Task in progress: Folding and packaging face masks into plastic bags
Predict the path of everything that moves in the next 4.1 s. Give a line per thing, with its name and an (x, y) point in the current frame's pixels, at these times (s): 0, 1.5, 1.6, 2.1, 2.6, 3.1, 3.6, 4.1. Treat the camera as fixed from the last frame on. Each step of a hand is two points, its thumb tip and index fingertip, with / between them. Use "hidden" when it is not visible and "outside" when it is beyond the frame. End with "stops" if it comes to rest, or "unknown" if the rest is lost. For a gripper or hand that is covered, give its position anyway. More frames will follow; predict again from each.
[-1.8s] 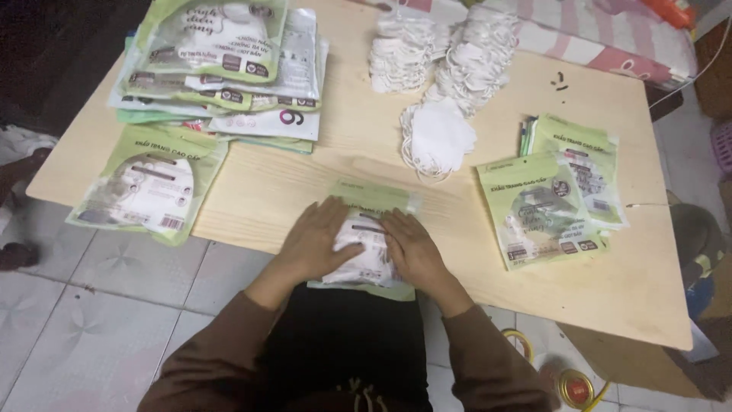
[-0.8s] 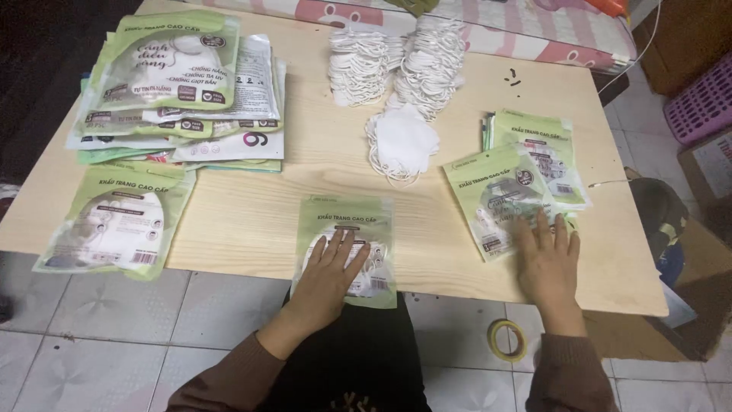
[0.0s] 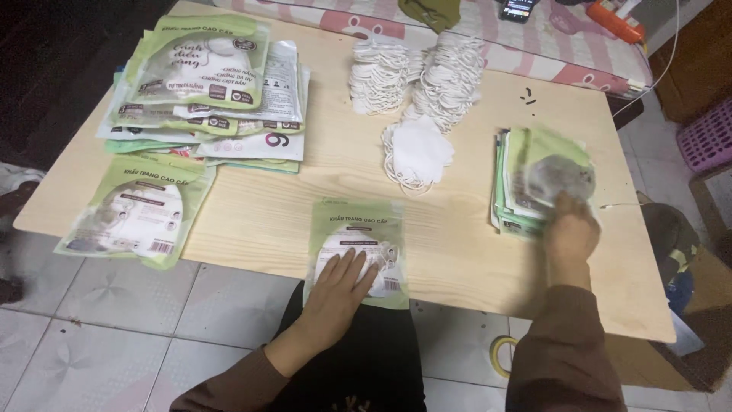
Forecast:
green pouch filled with masks: (358, 252) (314, 260) (245, 252) (140, 201) stops
left hand: (343, 294)/(375, 267) (274, 301)/(286, 276) (219, 281)/(224, 267) (111, 232)/(134, 202) (72, 277)/(77, 213) (352, 218)/(359, 196) (356, 154)/(357, 150) (358, 159)/(361, 157)
right hand: (565, 212)/(558, 195) (365, 276)/(359, 261) (364, 271)/(357, 258) (370, 271)/(359, 260) (371, 274)/(362, 264) (406, 197)/(406, 188) (405, 162)/(423, 140) (403, 189)/(416, 162)

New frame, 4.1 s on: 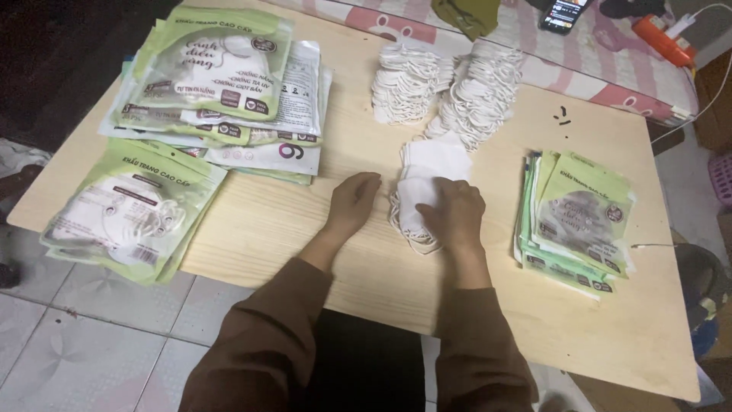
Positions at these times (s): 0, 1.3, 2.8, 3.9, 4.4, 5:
left hand: (376, 178)/(378, 174) (379, 192)/(387, 186) (370, 188)/(383, 179) (371, 195)/(374, 190) (367, 194)/(371, 189) (377, 189)/(382, 188)
right hand: (421, 211)/(437, 183) (423, 207)/(443, 173) (404, 206)/(415, 198) (446, 196)/(468, 176) (486, 182)/(495, 180) (411, 210)/(412, 204)

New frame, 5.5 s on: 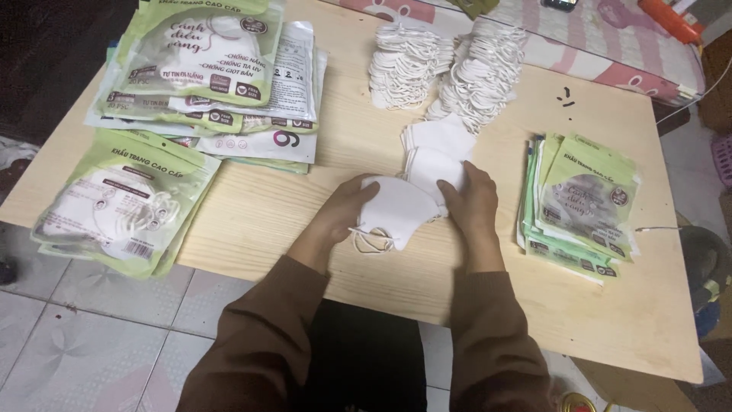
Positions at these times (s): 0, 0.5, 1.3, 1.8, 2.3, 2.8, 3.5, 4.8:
right hand: (441, 183)/(467, 164) (456, 174)/(463, 172) (424, 185)/(431, 181) (435, 181)/(436, 178) (443, 184)/(468, 165) (485, 167)/(502, 163) (413, 202)/(415, 192) (450, 183)/(462, 174)

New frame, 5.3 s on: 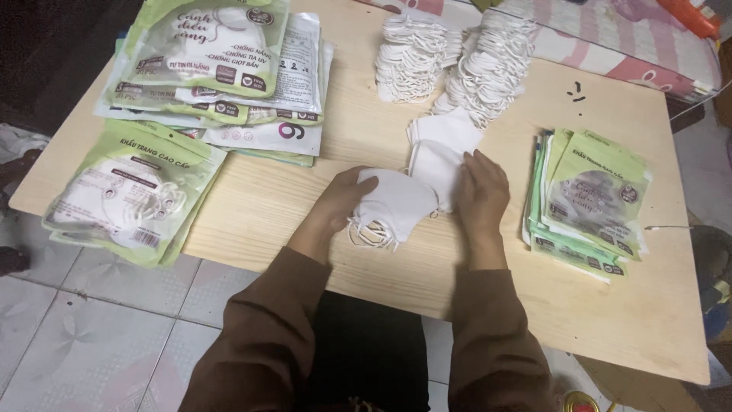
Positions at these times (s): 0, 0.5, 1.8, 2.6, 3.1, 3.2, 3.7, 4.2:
right hand: (464, 166)/(465, 156) (492, 169)/(492, 170) (461, 172)/(471, 164) (426, 185)/(426, 182) (452, 176)/(483, 154) (451, 179)/(481, 159) (510, 163)/(518, 165) (421, 188)/(423, 186)

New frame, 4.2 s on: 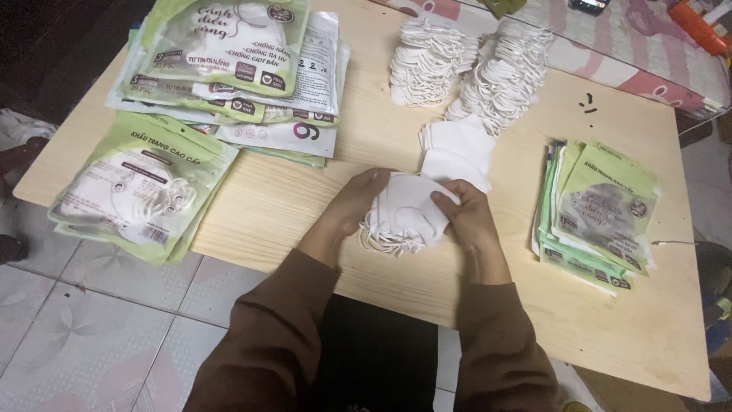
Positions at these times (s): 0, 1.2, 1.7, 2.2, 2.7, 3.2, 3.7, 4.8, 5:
bunch of white face masks: (408, 211) (405, 212) (396, 212) (405, 214) (404, 215) (405, 215) (405, 215) (393, 210) (400, 194)
left hand: (389, 174)/(394, 172) (393, 187)/(395, 173) (392, 184)/(395, 173) (397, 193)/(398, 173) (395, 195)/(397, 174) (396, 195)/(397, 175) (395, 196)/(396, 177) (383, 177)/(390, 171) (361, 150)/(380, 173)
right hand: (432, 193)/(434, 192) (479, 181)/(479, 181) (479, 181)/(482, 178) (452, 185)/(457, 181) (467, 192)/(486, 173) (463, 190)/(478, 179) (470, 184)/(480, 186) (419, 214)/(412, 188) (415, 218)/(418, 189)

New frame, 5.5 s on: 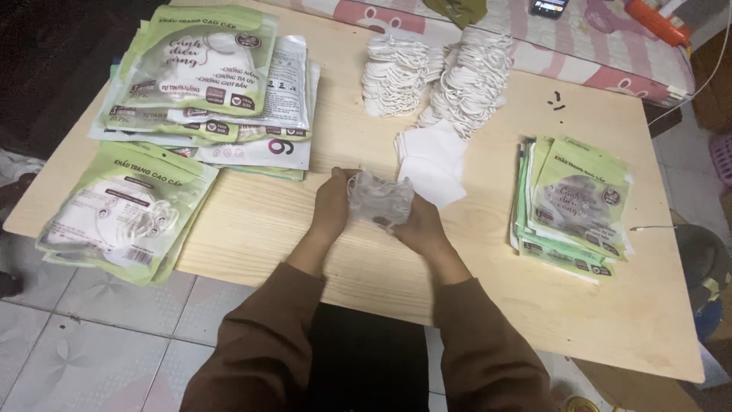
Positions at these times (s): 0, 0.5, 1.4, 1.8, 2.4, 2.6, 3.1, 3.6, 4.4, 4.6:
bunch of white face masks: (380, 200) (381, 205) (388, 214) (399, 199) (367, 216) (360, 215) (365, 216) stops
left hand: (332, 172)/(360, 178) (342, 166)/(370, 178) (374, 201)/(377, 182) (361, 172)/(374, 166) (354, 168)/(372, 181) (354, 163)/(383, 184) (362, 163)/(390, 184) (358, 167)/(374, 186) stops
right hand: (379, 221)/(390, 190) (372, 222)/(380, 198) (454, 180)/(451, 164) (419, 196)/(423, 182) (371, 226)/(377, 207) (389, 215)/(385, 205) (386, 215)/(398, 177) (376, 222)/(378, 210) (380, 216)/(379, 201) (385, 215)/(383, 196)

